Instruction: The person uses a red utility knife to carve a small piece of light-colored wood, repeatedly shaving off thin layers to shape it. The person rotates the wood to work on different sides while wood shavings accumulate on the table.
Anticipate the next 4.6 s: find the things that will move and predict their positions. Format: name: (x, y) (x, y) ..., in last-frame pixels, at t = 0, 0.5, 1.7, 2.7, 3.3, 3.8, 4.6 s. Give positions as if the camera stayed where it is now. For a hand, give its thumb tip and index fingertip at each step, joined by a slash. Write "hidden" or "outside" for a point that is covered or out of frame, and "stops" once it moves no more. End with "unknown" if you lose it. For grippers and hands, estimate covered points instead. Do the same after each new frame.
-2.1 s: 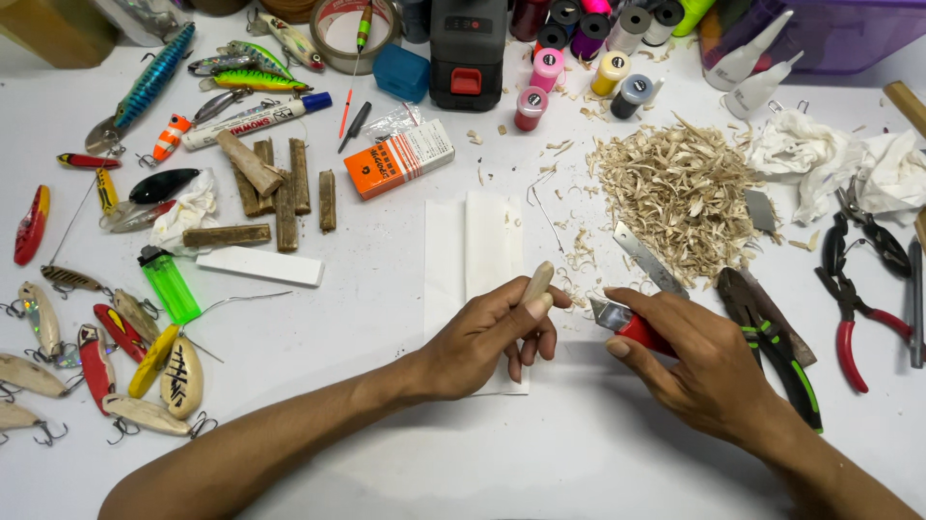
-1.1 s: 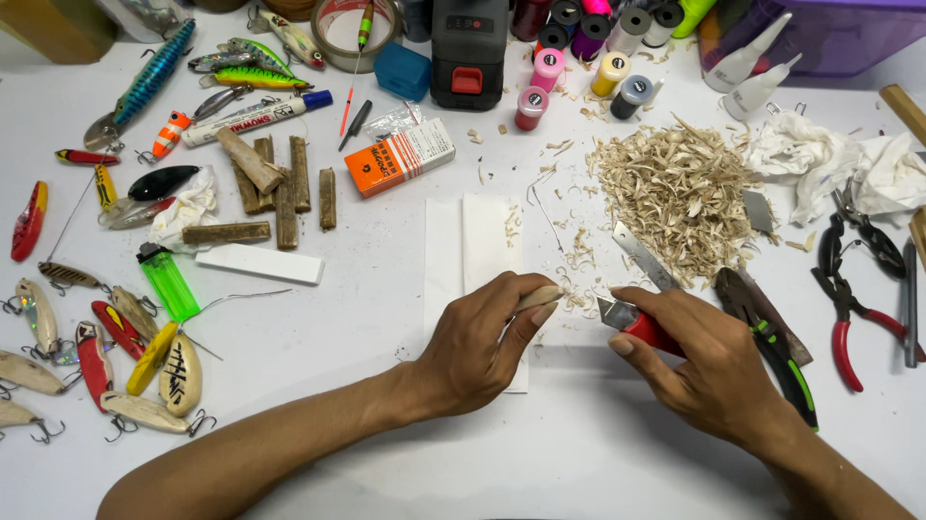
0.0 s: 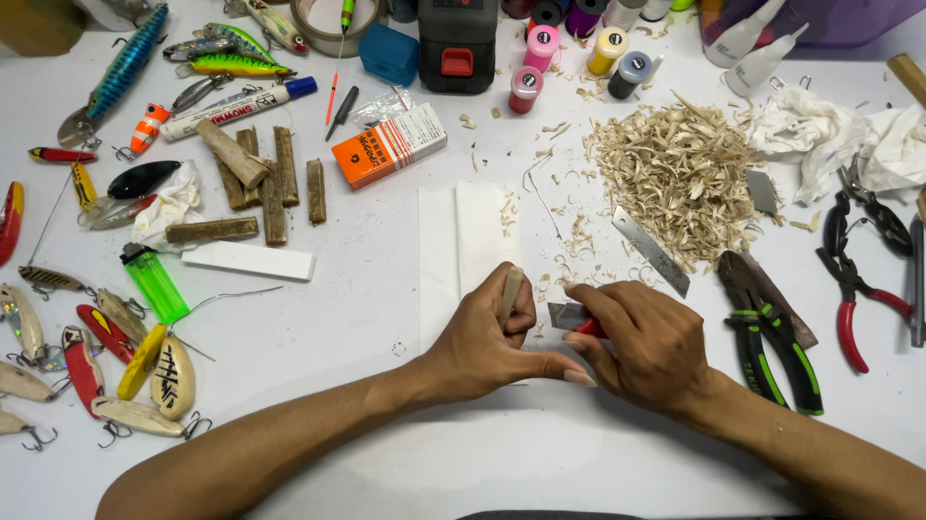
small carved light wood piece: (509, 296) (517, 308) (529, 313) stops
left hand: (577, 370)/(524, 315) (577, 392)/(526, 324) (578, 378)/(536, 333) (574, 365)/(530, 332) (574, 365)/(534, 334) (569, 352)/(535, 335) (576, 368)/(533, 337)
right hand: (563, 334)/(571, 286) (567, 328)/(576, 293) (549, 334)/(564, 300) stops

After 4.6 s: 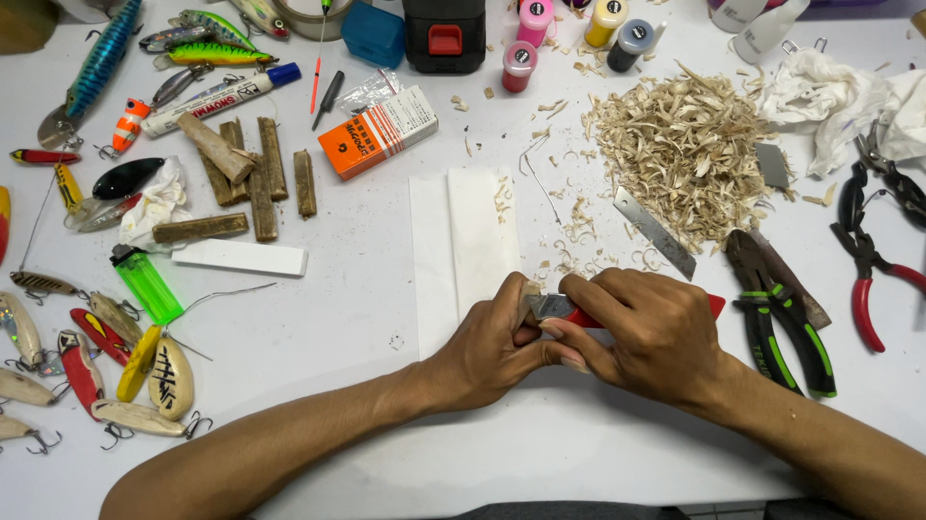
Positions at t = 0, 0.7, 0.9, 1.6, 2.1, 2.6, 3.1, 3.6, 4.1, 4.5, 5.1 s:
red utility knife: (584, 312) (595, 300) (597, 297) (583, 310) stops
left hand: (576, 357)/(532, 326) (565, 331)/(527, 329) (581, 363)/(528, 325) (581, 359)/(534, 312) (579, 357)/(535, 318) (578, 358)/(537, 326) (582, 349)/(538, 328) (581, 350)/(532, 321) stops
right hand: (551, 317)/(565, 289) (558, 301)/(576, 277) (563, 300)/(581, 276) (550, 316)/(568, 287) (551, 317)/(564, 287) (550, 317)/(566, 291) (553, 314)/(569, 288) (554, 313)/(569, 285) (555, 319)/(569, 291) stops

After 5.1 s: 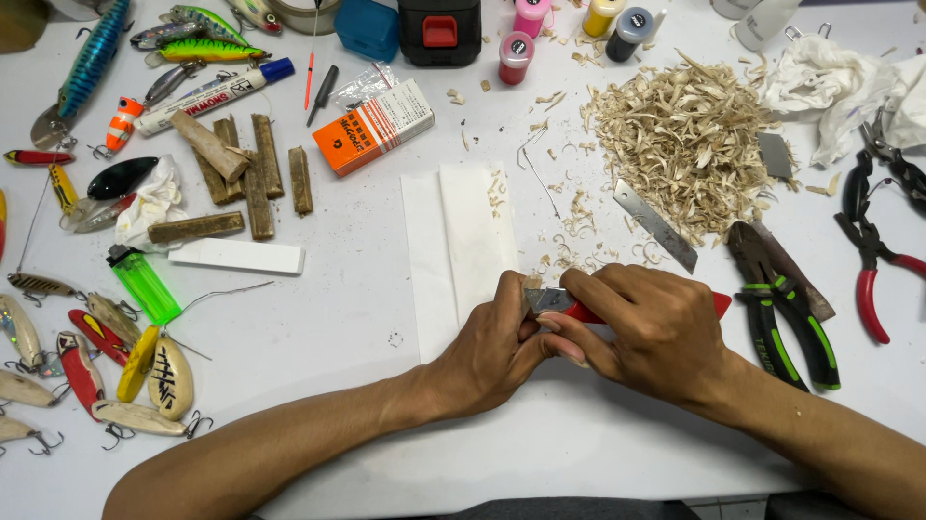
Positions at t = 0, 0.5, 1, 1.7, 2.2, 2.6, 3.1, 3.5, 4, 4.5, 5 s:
red utility knife: (584, 309) (585, 309) (592, 298) (583, 307) (582, 307) (583, 309) (593, 295) (580, 305) (581, 305) (594, 291) (581, 303)
left hand: (574, 348)/(534, 313) (577, 346)/(540, 316) (575, 331)/(536, 319) (576, 349)/(531, 315) (578, 351)/(530, 318) (575, 344)/(532, 320) (570, 324)/(530, 322) (583, 350)/(531, 319) (577, 340)/(529, 320) stops
right hand: (551, 314)/(567, 287) (550, 315)/(568, 288) (556, 300)/(575, 276) (547, 318)/(565, 288) (547, 318)/(565, 288) (546, 319)/(564, 288) (554, 300)/(573, 273) (547, 313)/(565, 285) (545, 315)/(564, 287) (556, 294)/(575, 269) (546, 311)/(564, 282)

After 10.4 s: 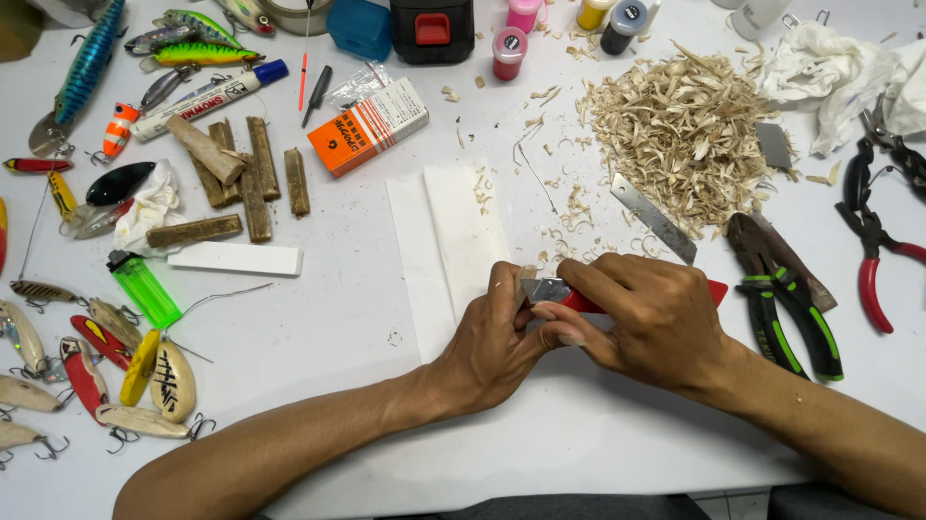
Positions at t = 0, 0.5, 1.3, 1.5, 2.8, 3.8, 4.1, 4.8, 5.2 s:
left hand: (572, 330)/(532, 300) (571, 325)/(535, 302) (569, 318)/(529, 311) (569, 309)/(526, 308) (571, 327)/(528, 300) (563, 308)/(526, 311) (573, 323)/(526, 302) (568, 331)/(526, 308) (569, 322)/(530, 309)
right hand: (546, 312)/(564, 278) (543, 315)/(563, 281) (542, 303)/(560, 273) (545, 292)/(568, 263) (541, 308)/(559, 277) (548, 288)/(567, 261) (547, 298)/(562, 271) stops

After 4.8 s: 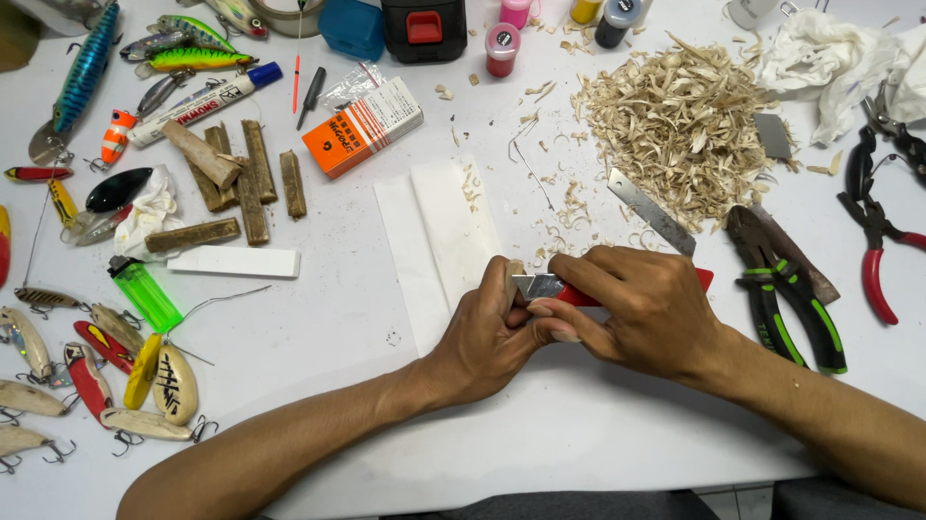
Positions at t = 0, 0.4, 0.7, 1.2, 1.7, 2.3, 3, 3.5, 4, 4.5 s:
red utility knife: (576, 293) (577, 292) (581, 282) (596, 268) (627, 258) (669, 296) (720, 278) (663, 302) (668, 295) (660, 297)
small carved light wood piece: (512, 282) (513, 282) (516, 291) (512, 284) (484, 268) (534, 296) (600, 259) (572, 288) (540, 279) (541, 288)
left hand: (564, 328)/(523, 305) (565, 319)/(526, 306) (558, 310)/(522, 312) (577, 331)/(524, 297) (551, 278)/(483, 283) (524, 294)/(565, 229) (571, 325)/(566, 300) (567, 309)/(566, 299) (552, 302)/(540, 283) (539, 303)/(537, 275)
right hand: (542, 301)/(554, 273) (541, 298)/(557, 271) (544, 287)/(562, 260) (561, 271)/(577, 242) (601, 268)/(605, 235) (618, 311)/(597, 278) (646, 275)/(638, 264) (600, 309)/(589, 299) (614, 309)/(597, 284) (617, 308)/(621, 266)

